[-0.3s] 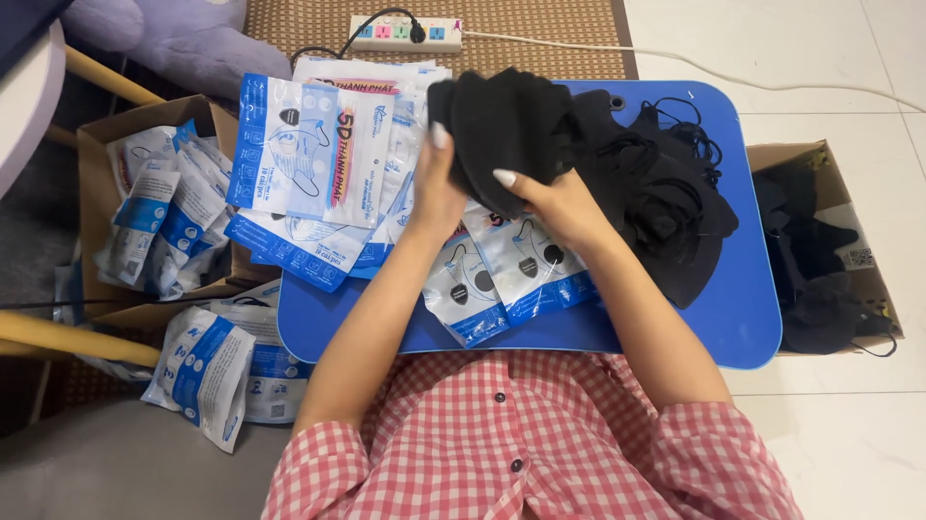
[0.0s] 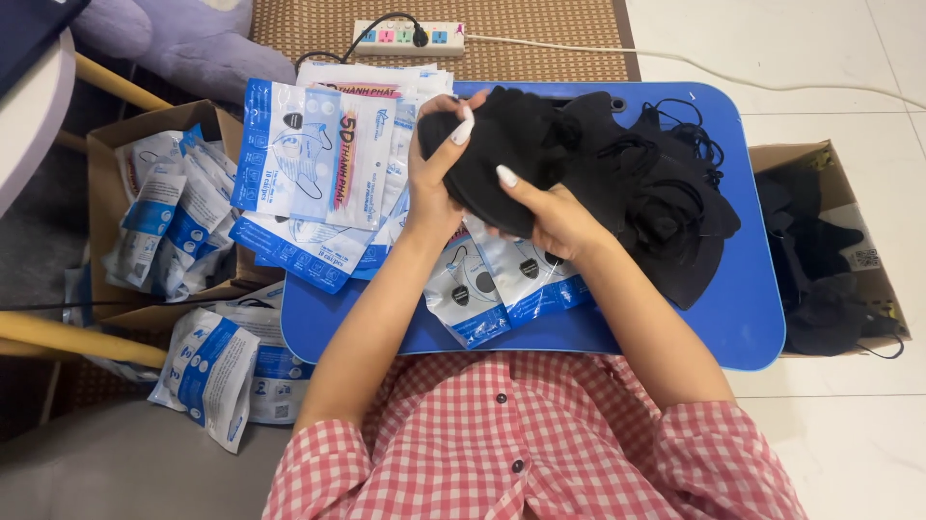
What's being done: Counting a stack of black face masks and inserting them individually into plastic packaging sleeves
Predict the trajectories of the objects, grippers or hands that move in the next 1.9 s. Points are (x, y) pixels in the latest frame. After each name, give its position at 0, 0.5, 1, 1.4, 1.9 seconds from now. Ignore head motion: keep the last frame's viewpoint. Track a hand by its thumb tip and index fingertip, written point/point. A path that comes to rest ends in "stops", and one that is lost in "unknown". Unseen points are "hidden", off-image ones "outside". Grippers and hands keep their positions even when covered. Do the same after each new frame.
stack of black face masks: (495, 156) (505, 146) (499, 128) (478, 116) (499, 142)
left hand: (465, 136)/(455, 110) (455, 116)/(463, 110) (436, 115)/(424, 72) (458, 88)/(438, 67) (486, 117)/(465, 85)
right hand: (508, 175)/(491, 201) (521, 163)/(509, 168) (532, 150)/(528, 197) (487, 210)/(526, 138) (489, 188)/(496, 207)

